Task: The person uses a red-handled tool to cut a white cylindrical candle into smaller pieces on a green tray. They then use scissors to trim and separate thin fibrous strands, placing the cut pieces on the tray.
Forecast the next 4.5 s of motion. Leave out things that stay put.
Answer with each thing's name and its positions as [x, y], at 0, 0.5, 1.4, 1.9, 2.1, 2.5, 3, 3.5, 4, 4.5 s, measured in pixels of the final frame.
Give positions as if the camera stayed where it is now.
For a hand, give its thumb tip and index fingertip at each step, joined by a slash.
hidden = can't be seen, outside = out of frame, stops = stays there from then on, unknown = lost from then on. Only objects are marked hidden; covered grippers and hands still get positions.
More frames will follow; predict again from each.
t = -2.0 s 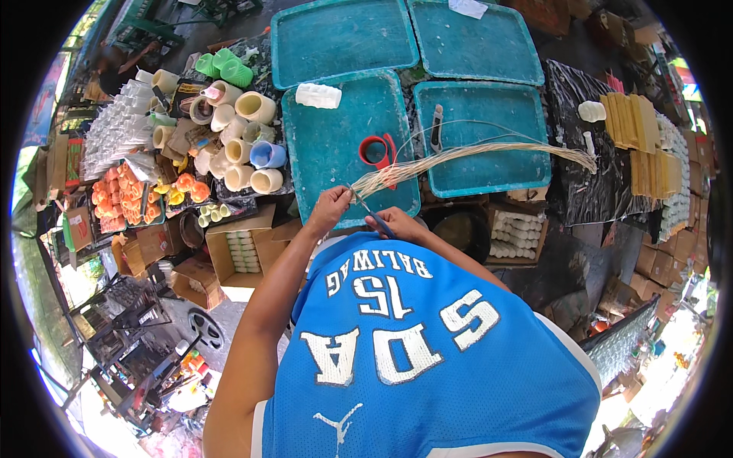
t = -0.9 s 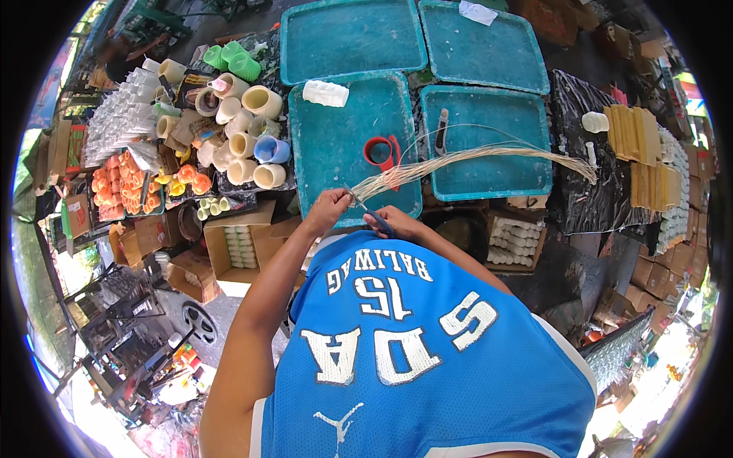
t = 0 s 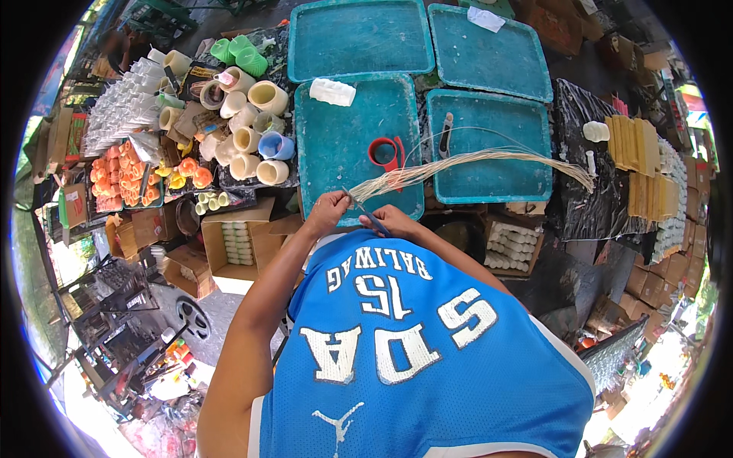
left hand: [348, 198]/[349, 206] [346, 199]/[347, 209] [347, 194]/[351, 204] [345, 196]/[348, 206] [339, 194]/[342, 204] [340, 198]/[342, 207] [342, 198]/[347, 206] [343, 199]/[348, 206] [342, 197]/[344, 206] [338, 187]/[341, 196]

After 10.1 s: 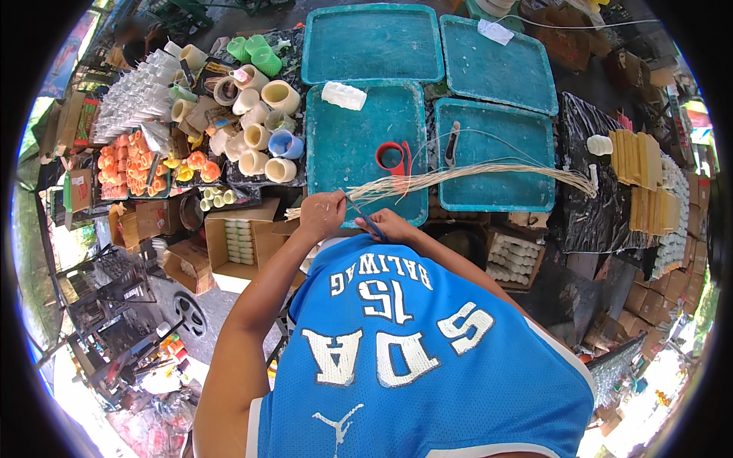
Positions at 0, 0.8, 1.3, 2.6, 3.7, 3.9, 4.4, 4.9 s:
blue-handled scissors: [363, 216] [370, 208] [520, 194] stops
long bundle of cream wick strands: [460, 172] [472, 169] [472, 169] [447, 173] [440, 171] [438, 154] [426, 188] [413, 196]
short bunch of cream wick strands: [312, 208] [315, 217] [307, 192] [338, 223] [341, 169] [365, 151] [375, 164] [366, 167]
left hand: [343, 200]/[340, 203] [327, 211]/[325, 210] [309, 173]/[314, 183] [363, 179]/[364, 205] [359, 176]/[356, 164] [388, 147]/[384, 130] [389, 160]/[388, 166] [380, 161]/[387, 171]
right hand: [355, 222]/[375, 235] [365, 216]/[374, 231] [512, 201]/[520, 208] [362, 210]/[361, 195] [362, 153]/[373, 170] [365, 128]/[375, 144] [382, 114]/[394, 106] [369, 141]/[376, 109]

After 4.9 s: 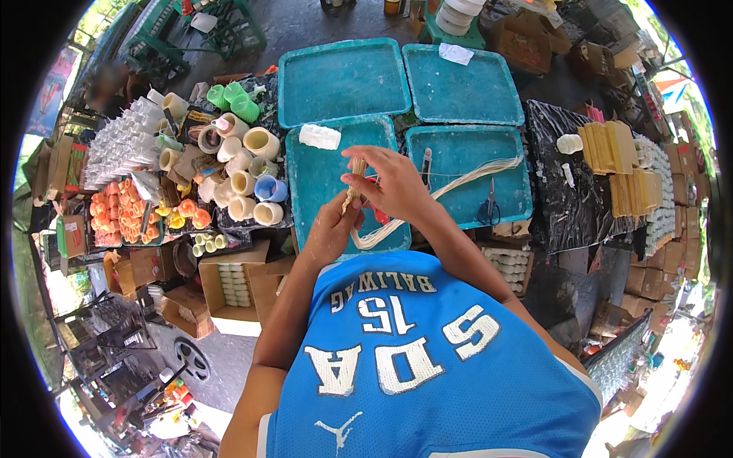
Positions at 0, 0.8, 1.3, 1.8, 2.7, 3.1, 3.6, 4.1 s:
long bundle of cream wick strands: [392, 227] [386, 233] [385, 236] [385, 235] [388, 233] [388, 231] [409, 215] [409, 218]
short bunch of cream wick strands: [346, 205] [342, 216] [340, 219] [344, 222] [346, 220] [343, 218] [349, 223] [306, 206]
left hand: [358, 199]/[365, 206] [355, 209]/[360, 219] [353, 212]/[359, 225] [359, 215]/[365, 224] [359, 216]/[368, 217] [356, 211]/[364, 218] [355, 218]/[361, 216] [334, 193]/[333, 181]
right hand: [345, 182]/[348, 152] [355, 186]/[359, 184] [357, 190]/[359, 181] [361, 181]/[358, 155] [362, 192]/[349, 174] [359, 194]/[347, 163] [344, 188]/[336, 207] [328, 204]/[335, 198]

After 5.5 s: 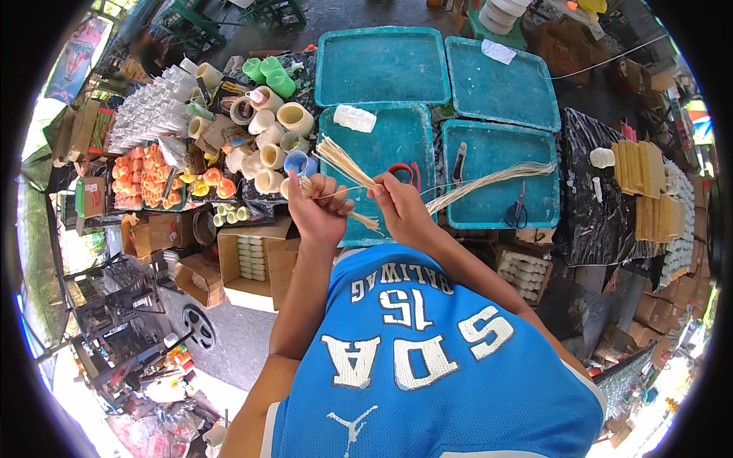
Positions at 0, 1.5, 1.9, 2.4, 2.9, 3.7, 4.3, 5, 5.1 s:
long bundle of cream wick strands: [433, 206] [438, 208] [437, 205] [453, 194] [457, 192] [429, 210] [432, 215] stops
short bunch of cream wick strands: [340, 206] [343, 199] [368, 183] [337, 203] [360, 174] stops
left hand: [288, 171]/[314, 196] [318, 171]/[326, 168] [364, 184]/[372, 175] [332, 178]/[337, 170] [383, 162]/[386, 167] [333, 151]/[344, 154] [340, 160]/[353, 156] [333, 158]/[345, 162] [321, 155]/[332, 161]
right hand: [376, 187]/[374, 192] [370, 193]/[370, 192] [369, 183]/[369, 179] [408, 163]/[406, 170] [405, 169]/[403, 175] [371, 191]/[376, 199] [370, 197]/[377, 194] [368, 197]/[377, 187] [365, 196]/[374, 187]

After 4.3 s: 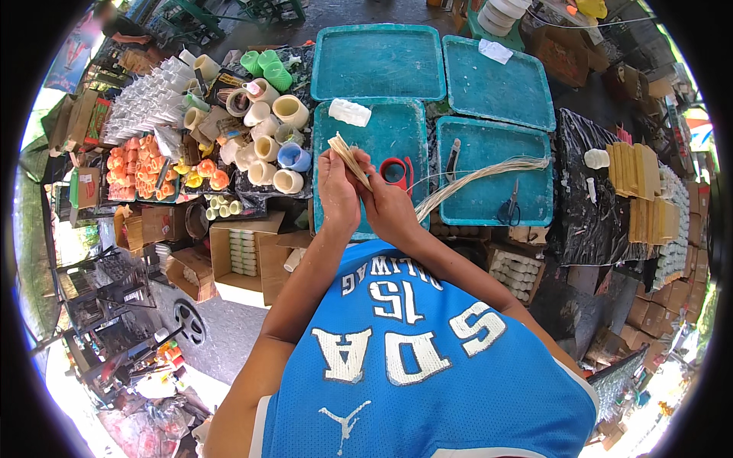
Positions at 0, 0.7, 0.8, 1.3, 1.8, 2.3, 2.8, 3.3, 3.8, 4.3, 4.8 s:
long bundle of cream wick strands: [424, 207] [419, 208] [421, 207] [424, 211] [436, 213] [430, 224] [428, 225] [426, 184] [441, 173] [448, 170] [448, 178]
left hand: [333, 150]/[347, 147] [326, 147]/[338, 152] [314, 145]/[325, 150] [293, 145]/[304, 148] [357, 179]/[357, 166] [355, 203]/[351, 216] [358, 210]/[353, 216] [318, 199]/[314, 210] [336, 216]/[332, 223] [359, 213]/[360, 224] [365, 212]/[365, 223]
right hand: [362, 189]/[369, 186] [360, 188]/[369, 178] [357, 187]/[366, 178] [354, 188]/[353, 207] [359, 196]/[366, 214] [367, 197]/[368, 200] [364, 210]/[367, 209] [437, 186]/[449, 186] [519, 139]/[528, 136] [447, 181]/[452, 182] [472, 171]/[478, 170]

